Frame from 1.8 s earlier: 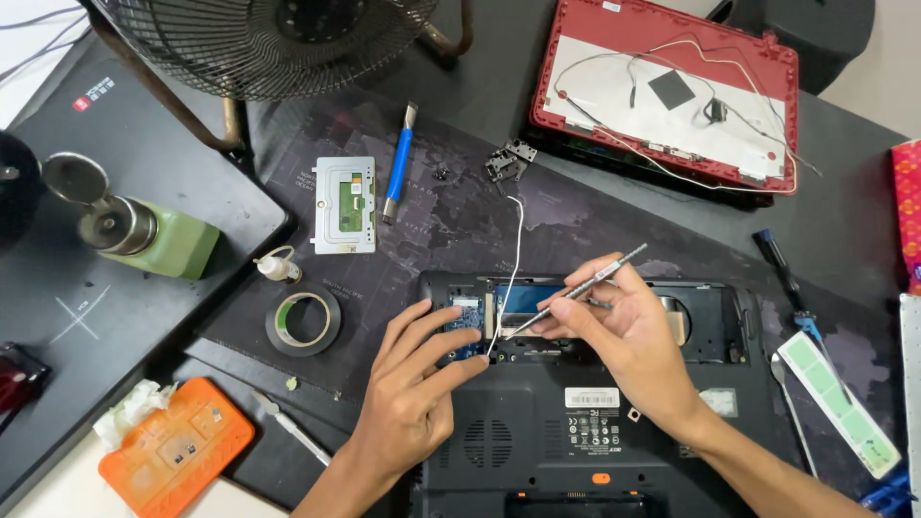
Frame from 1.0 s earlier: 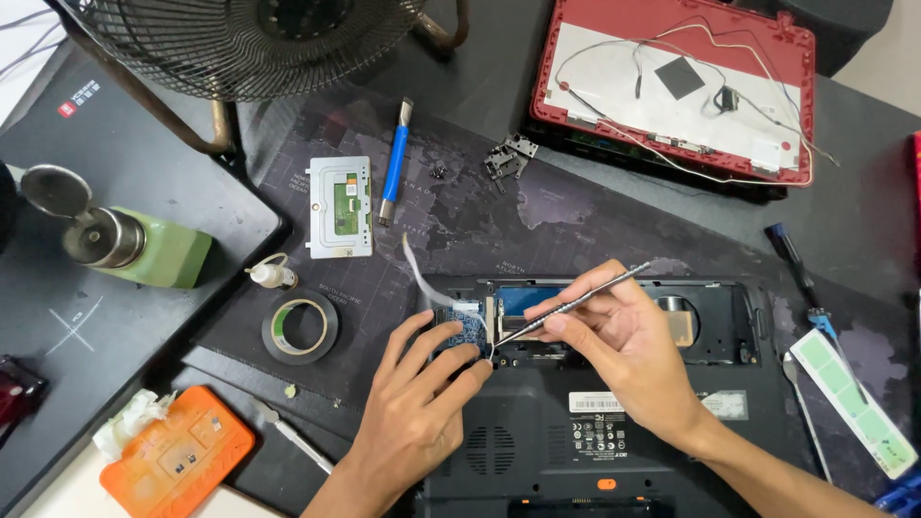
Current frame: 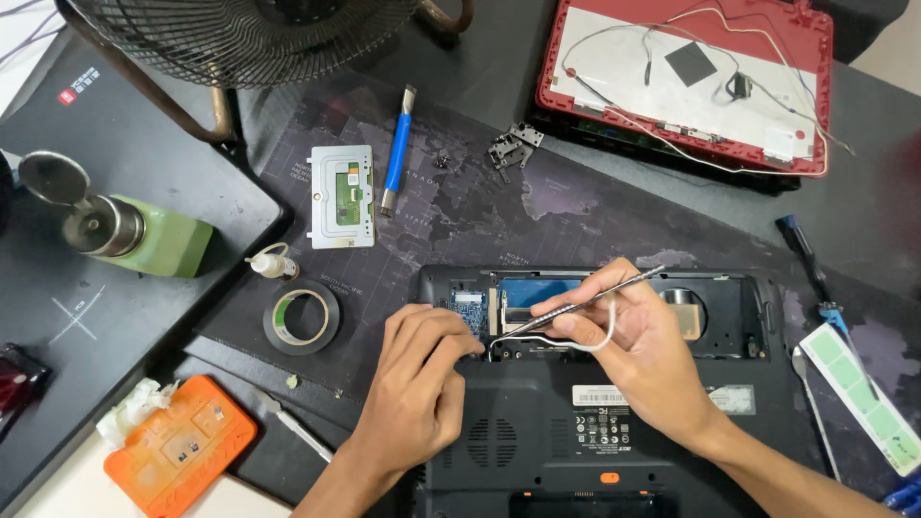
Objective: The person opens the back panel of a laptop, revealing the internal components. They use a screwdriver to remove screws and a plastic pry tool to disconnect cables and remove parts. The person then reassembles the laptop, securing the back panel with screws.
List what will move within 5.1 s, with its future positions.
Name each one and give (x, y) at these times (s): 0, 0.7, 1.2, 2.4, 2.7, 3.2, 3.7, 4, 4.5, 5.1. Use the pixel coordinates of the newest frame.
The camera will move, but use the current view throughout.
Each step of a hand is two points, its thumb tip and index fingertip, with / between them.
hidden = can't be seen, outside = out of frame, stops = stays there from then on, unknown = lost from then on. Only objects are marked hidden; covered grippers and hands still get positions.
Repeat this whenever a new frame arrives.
slim metal precision screwdriver: (583, 302) (713, 296) (597, 323) (595, 302) (601, 302) (608, 303) (607, 308) (611, 308) (608, 288) (563, 334)
thin white antenna cable: (568, 344) (535, 261) (544, 267) (556, 359) (556, 358) (561, 355) (561, 355) (565, 369) (575, 369) (551, 348)
left hand: (454, 370)/(475, 349) (455, 370)/(486, 330) (456, 373)/(489, 329) (474, 375)/(508, 337) (476, 376)/(510, 340) (475, 374)/(513, 341) (472, 374)/(514, 342) (477, 375)/(515, 340) stops
right hand: (566, 319)/(577, 303) (649, 290)/(685, 274) (570, 334)/(579, 314) (567, 326)/(576, 300) (571, 324)/(583, 297) (576, 326)/(587, 299) (576, 329)/(583, 310) (579, 331)/(585, 310) (582, 310)/(588, 289) (585, 346)/(584, 329)

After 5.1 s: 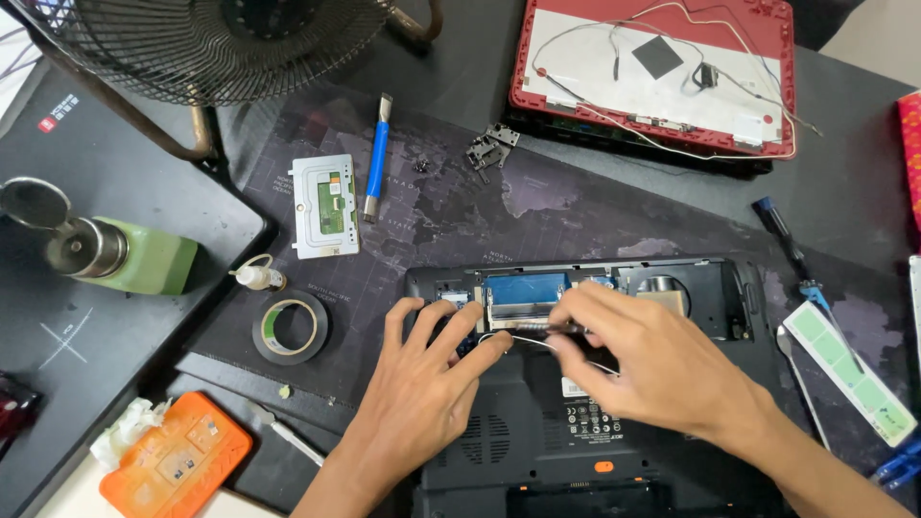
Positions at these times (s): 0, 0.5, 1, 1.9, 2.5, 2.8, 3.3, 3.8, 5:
slim metal precision screwdriver: (547, 328) (539, 335) (541, 325) (722, 266) (660, 344) (654, 353) stops
thin white antenna cable: (535, 342) (521, 336) (516, 335) (593, 342) (569, 332) (564, 336) (564, 333) (563, 332) (574, 331)
left hand: (470, 372)/(500, 338) (466, 372)/(501, 338) (464, 373)/(502, 342) (533, 381)/(551, 324) (533, 400)/(543, 332) (533, 403)/(547, 332) (534, 381)/(549, 331) stops
right hand: (569, 338)/(567, 322) (536, 355)/(543, 332) (538, 341)/(547, 320) (717, 288)/(713, 251) (644, 352)/(652, 339) (631, 355)/(639, 344) stops

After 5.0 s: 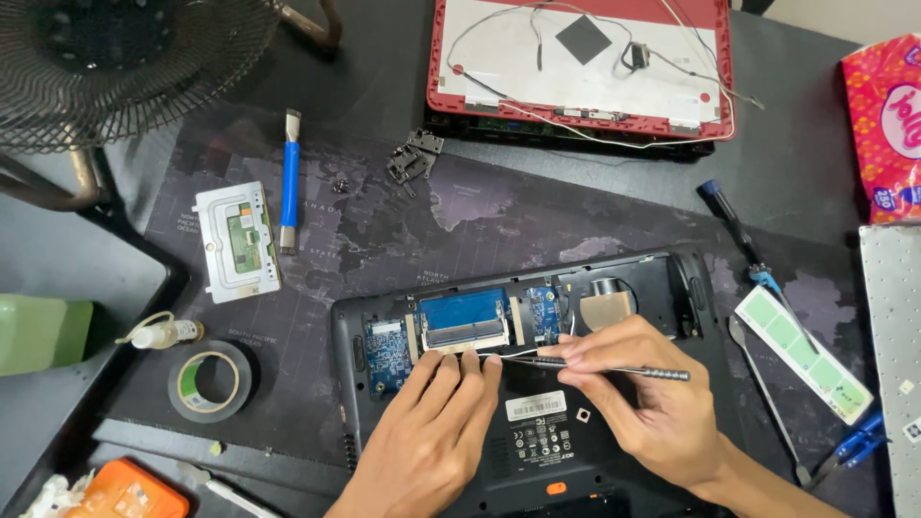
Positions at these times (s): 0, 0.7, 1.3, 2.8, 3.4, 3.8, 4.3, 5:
slim metal precision screwdriver: (597, 367) (603, 333) (600, 366) (561, 361) (509, 359) (500, 361) (487, 361) (509, 338)
thin white antenna cable: (515, 354) (516, 346) (512, 353) (514, 356) (490, 366) (484, 369) (482, 369) (497, 359)
left hand: (476, 417)/(485, 356) (471, 414)/(488, 353) (473, 408)/(488, 352) (473, 414)/(490, 360) (473, 423)/(490, 379) (473, 425)/(488, 380) (469, 414)/(482, 375) (465, 429)/(479, 377)
right hand: (570, 372)/(580, 361) (583, 347)/(584, 328) (573, 372)/(581, 359) (557, 375)/(542, 338) (518, 379)/(518, 350) (514, 381)/(513, 349) (514, 371)/(522, 347) (528, 362)/(540, 331)

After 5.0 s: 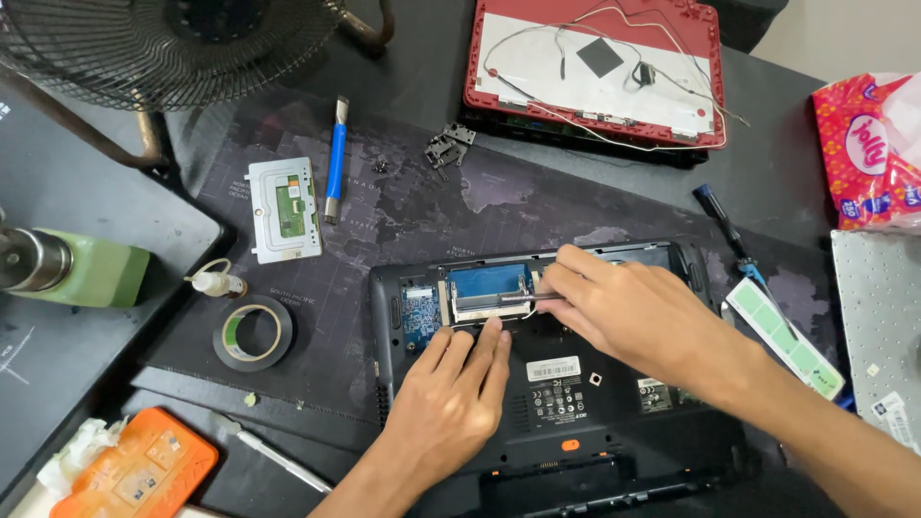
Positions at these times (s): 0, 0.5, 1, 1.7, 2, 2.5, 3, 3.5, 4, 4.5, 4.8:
slim metal precision screwdriver: (530, 298) (593, 294) (568, 298) (605, 287) (603, 285) (637, 291) (615, 280) (620, 286) (619, 293) (600, 307) (585, 305)
thin white antenna cable: (518, 317) (519, 318) (517, 321) (549, 308) (563, 309) (567, 309) (564, 313) (562, 314) stops
left hand: (487, 382)/(501, 333) (398, 326)/(412, 293) (388, 317)/(401, 292) (507, 365)/(519, 313) (537, 359)/(551, 311) (535, 362)/(547, 310) (531, 362)/(552, 313) (525, 361)/(550, 312) (521, 364)/(551, 314) stops
right hand: (547, 318)/(557, 293) (571, 322)/(579, 304) (557, 321)/(564, 300) (590, 313)/(598, 297) (592, 314)/(596, 294) (608, 310)/(612, 283) (579, 302)/(596, 294) (588, 313)/(598, 287) (591, 326)/(593, 287) (583, 326)/(582, 305) (575, 322)/(581, 300)

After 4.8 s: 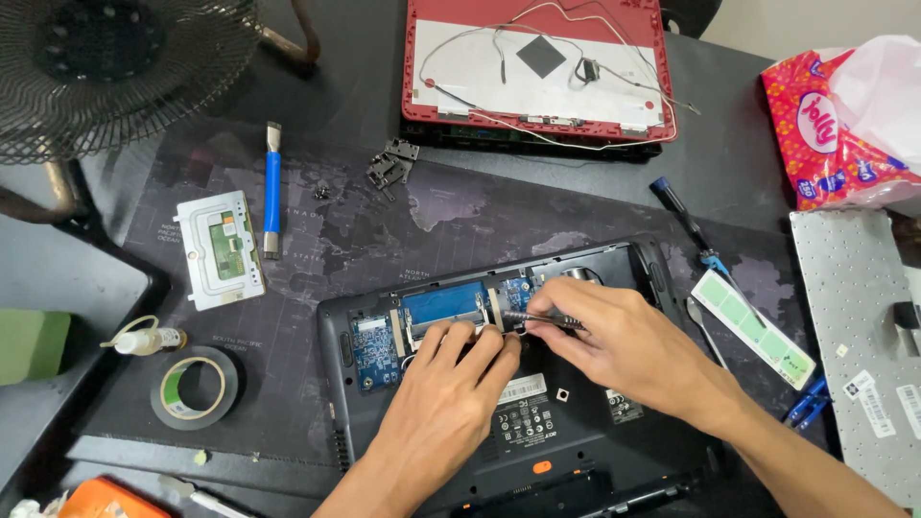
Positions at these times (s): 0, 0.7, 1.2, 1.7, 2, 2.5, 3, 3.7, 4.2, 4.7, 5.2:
slim metal precision screwdriver: (544, 318) (517, 322) (567, 291) (620, 288) (564, 274) (536, 269) (528, 278) (533, 278) (545, 276) stops
left hand: (488, 385)/(513, 337) (489, 386)/(511, 334) (483, 386)/(510, 331) (487, 385)/(508, 334) (491, 386)/(508, 333) (486, 387)/(509, 335) (487, 391)/(507, 336) (488, 392)/(508, 338) (503, 383)/(527, 335) stops
right hand: (535, 337)/(540, 313) (531, 338)/(532, 304) (556, 302)/(554, 284) (604, 290)/(600, 272) (548, 288)/(545, 266) (525, 297)/(526, 280) (532, 293)/(530, 279) (532, 300)/(535, 281) (531, 293)/(536, 279) (538, 290)/(543, 272) (536, 294)/(541, 272)

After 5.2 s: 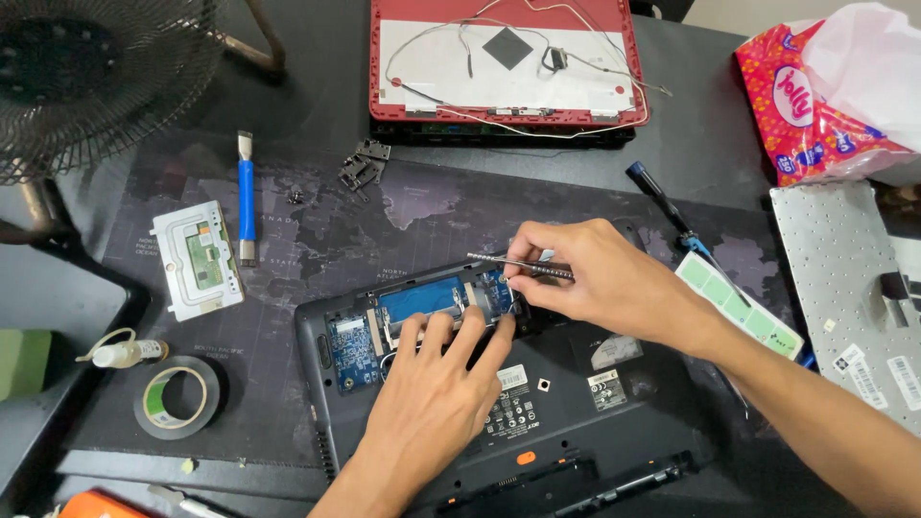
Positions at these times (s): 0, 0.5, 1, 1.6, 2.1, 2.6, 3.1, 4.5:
slim metal precision screwdriver: (521, 265) (517, 271) (516, 273) (515, 270) (530, 273) (528, 272) (509, 274) (511, 290)
left hand: (492, 377)/(503, 316) (485, 360)/(494, 309) (487, 362)/(499, 307) (488, 362)/(500, 314) (485, 359)/(499, 313) (481, 358)/(497, 315) (480, 359)/(497, 314) (473, 364)/(479, 317)
right hand: (512, 286)/(517, 263) (507, 297)/(518, 279) (503, 299)/(513, 277) (499, 290)/(513, 267) (515, 292)/(526, 274) (519, 304)/(519, 287) (511, 297)/(513, 283) (519, 309)/(510, 304)

